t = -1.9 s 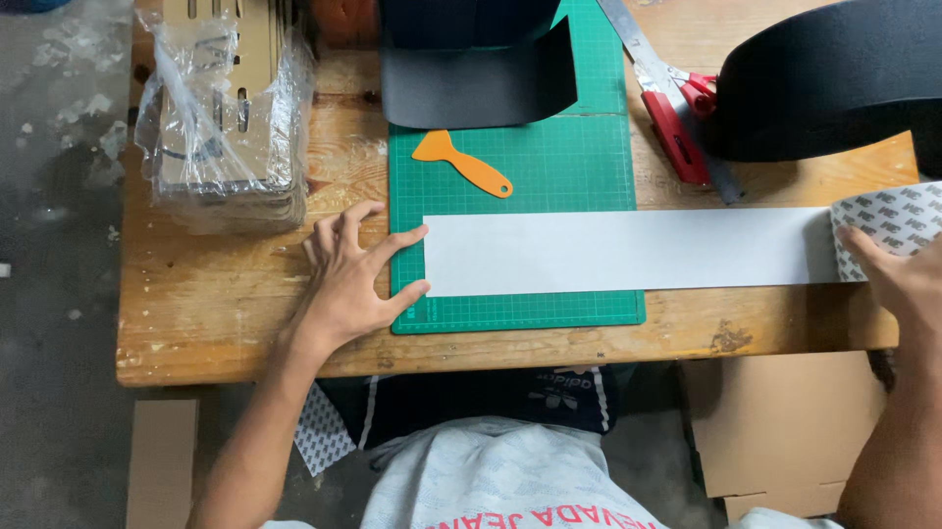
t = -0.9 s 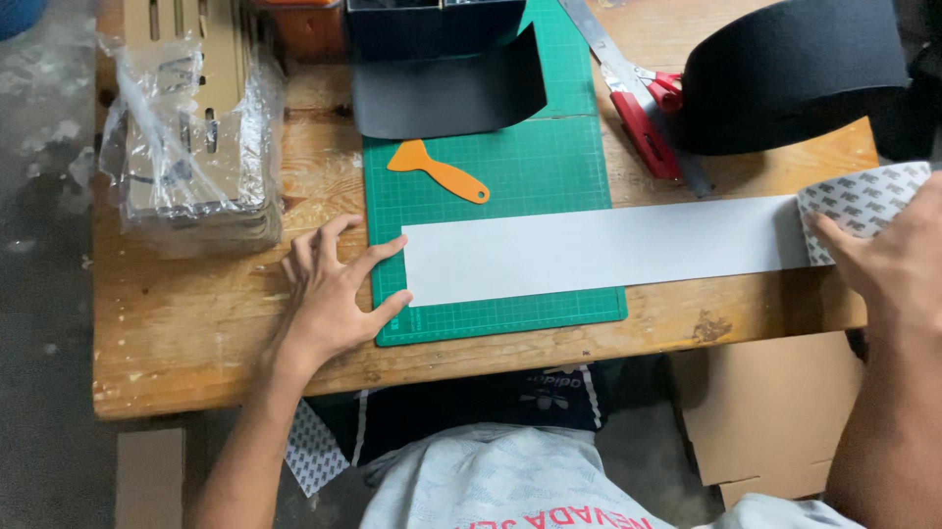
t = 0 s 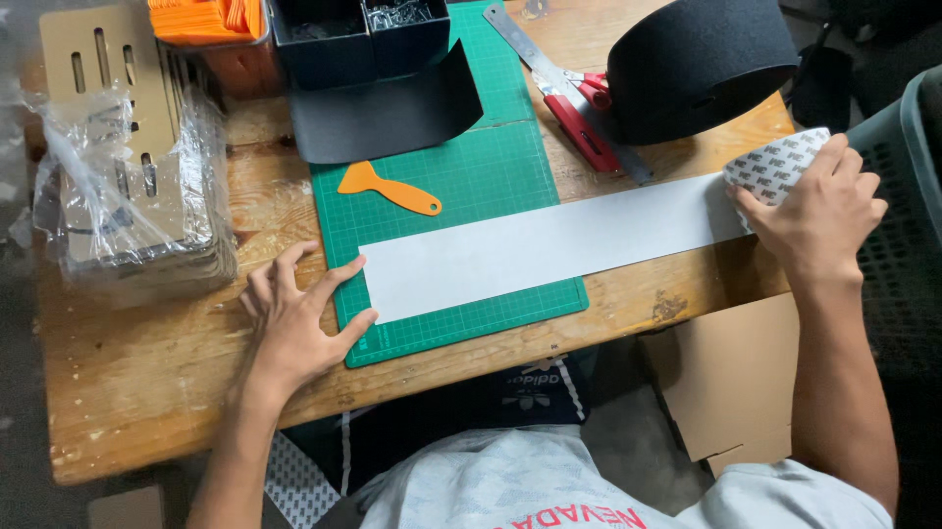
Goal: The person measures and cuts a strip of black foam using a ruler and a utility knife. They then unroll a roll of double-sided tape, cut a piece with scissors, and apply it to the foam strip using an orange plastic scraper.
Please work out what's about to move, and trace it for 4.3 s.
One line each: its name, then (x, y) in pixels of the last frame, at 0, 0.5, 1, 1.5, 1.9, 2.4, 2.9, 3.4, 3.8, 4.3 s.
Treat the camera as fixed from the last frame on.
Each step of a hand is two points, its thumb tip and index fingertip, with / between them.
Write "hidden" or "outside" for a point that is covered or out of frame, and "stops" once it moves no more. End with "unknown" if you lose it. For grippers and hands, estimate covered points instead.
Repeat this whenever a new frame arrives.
red-handled scissors: (580, 82) (580, 82) (580, 82) (580, 82) (580, 82) (559, 51) (541, 24) (535, 104) (529, 182) (544, 172)
right hand: (733, 191)/(843, 141) (735, 194)/(847, 141) (725, 195)/(849, 133) (697, 177)/(781, 137) (568, 160)/(573, 144) (553, 88)/(565, 68) (560, 55)/(555, 52) (533, 107)/(536, 107) (552, 191)/(549, 172) (570, 202)/(575, 185)

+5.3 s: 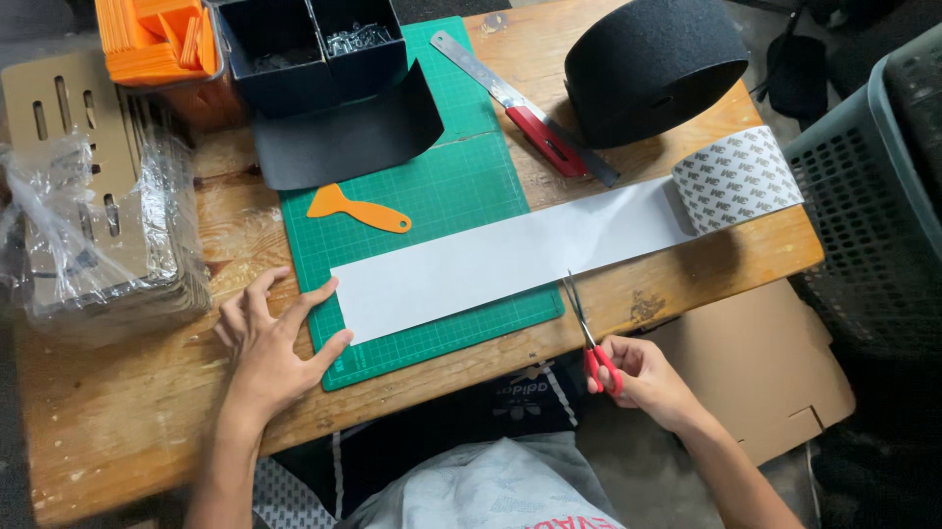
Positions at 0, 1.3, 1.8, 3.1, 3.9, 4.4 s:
red-handled scissors: (590, 342) (579, 344) (578, 344) (592, 356) (483, 133) (478, 123)
right hand: (594, 370)/(605, 379) (574, 368)/(590, 379) (576, 373)/(587, 380) (594, 382)/(604, 386) (498, 152)/(504, 133) (663, 189)/(736, 163)

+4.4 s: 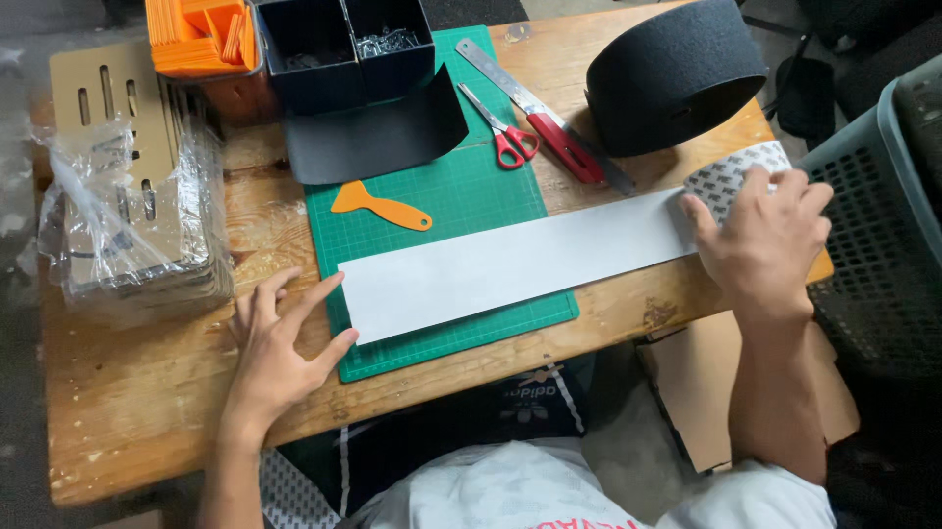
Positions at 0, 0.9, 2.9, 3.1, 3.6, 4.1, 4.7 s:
roll of double-sided tape with unrolled strip: (577, 247) (516, 264) (525, 268) (526, 267) (525, 274) (490, 270) (476, 282)
left hand: (353, 336)/(343, 280) (180, 398)/(166, 323) (153, 396)/(127, 403) (155, 390)/(128, 400) (137, 388)/(134, 386) (36, 394)/(35, 392) (24, 399)/(73, 378)
right hand: (681, 198)/(753, 175) (761, 172)/(838, 175) (786, 180)/(765, 225) (791, 181)/(792, 182) (802, 190)/(795, 191) (796, 186)/(796, 187) (639, 178)/(679, 155)

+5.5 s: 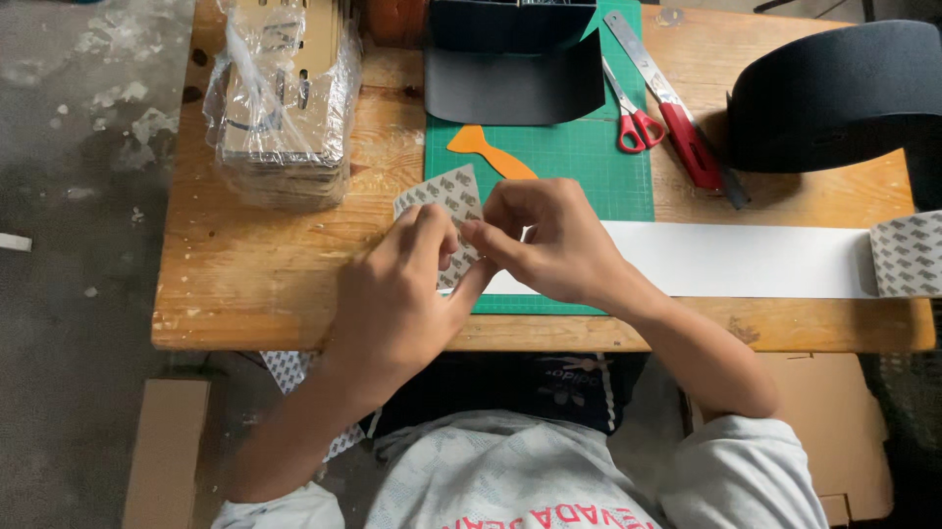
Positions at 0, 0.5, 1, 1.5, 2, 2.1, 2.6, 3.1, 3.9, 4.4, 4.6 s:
roll of double-sided tape with unrolled strip: (677, 260) (707, 255) (724, 256) (652, 228) (662, 230) stops
left hand: (492, 251)/(442, 254) (418, 254)/(430, 251) (442, 268)/(442, 268) (457, 274)/(461, 263) (459, 276)/(465, 266) (461, 275)/(465, 265) (461, 277)/(463, 269) (466, 278)/(462, 269) (460, 285)/(448, 268) (457, 279)/(457, 270) (458, 280)/(461, 272)
right hand: (463, 225)/(504, 250) (574, 238)/(581, 257) (620, 247)/(628, 267) (645, 243)/(663, 275) (655, 250)/(673, 284) (656, 251)/(672, 282) (659, 249)/(675, 282) (657, 245)/(675, 280) stops

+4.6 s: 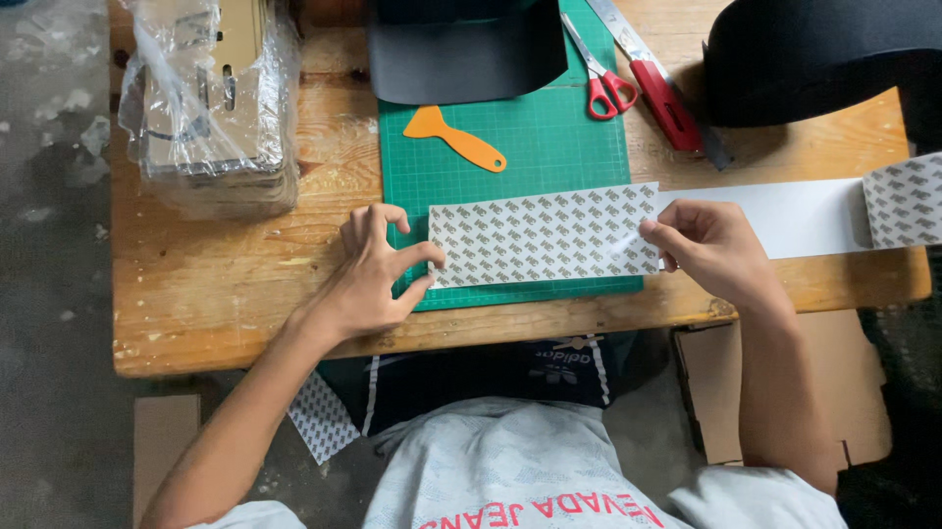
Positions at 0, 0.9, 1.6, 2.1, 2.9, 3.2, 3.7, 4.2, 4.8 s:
right hand: (642, 223)/(659, 251) (632, 241)/(647, 249) (627, 239)/(644, 250) (626, 242)/(644, 253) (627, 244)/(643, 255) (634, 241)/(654, 253) (626, 244)/(645, 253) stops

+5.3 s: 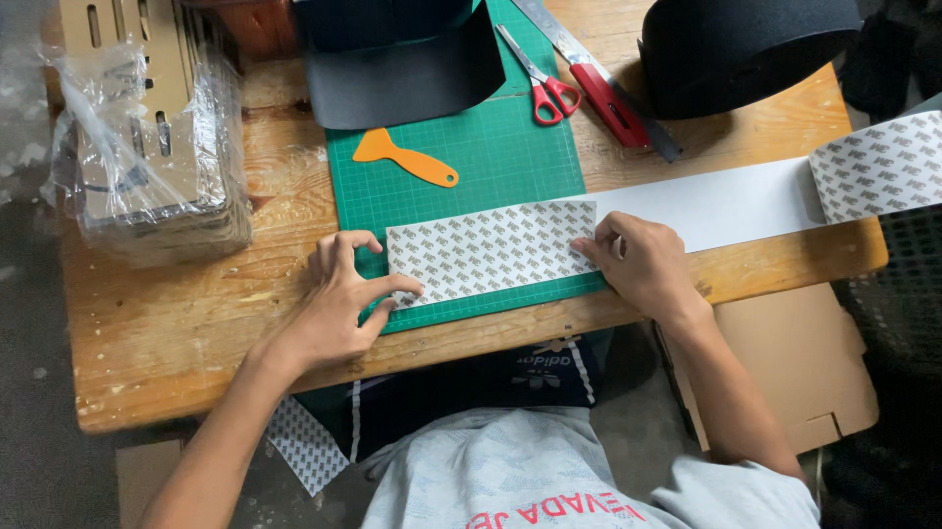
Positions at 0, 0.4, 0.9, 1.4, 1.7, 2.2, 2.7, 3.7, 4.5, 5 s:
roll of double-sided tape with unrolled strip: (592, 220) (593, 220) (605, 220) (672, 213) (675, 215) (650, 219) stops
orange plastic scraper: (406, 157) (406, 157) (406, 157) (406, 157) (406, 157) (389, 152) (430, 142) (496, 212) (427, 287) (379, 271)
left hand: (390, 305)/(408, 296) (392, 305)/(410, 291) (391, 304)/(411, 291) (390, 304)/(412, 291) (387, 304)/(408, 290) (386, 304)/(401, 269) (375, 311)/(397, 303) (497, 361)/(470, 295) (488, 366)/(465, 311) (499, 377)/(474, 330)
right hand: (582, 245)/(599, 245) (583, 244)/(601, 247) (581, 245)/(624, 220) (580, 251)/(573, 215) (580, 251)/(577, 203) (401, 184)/(406, 160) (439, 161)/(451, 141) (507, 230)/(495, 221) (444, 315)/(435, 305) (398, 288)/(383, 284)

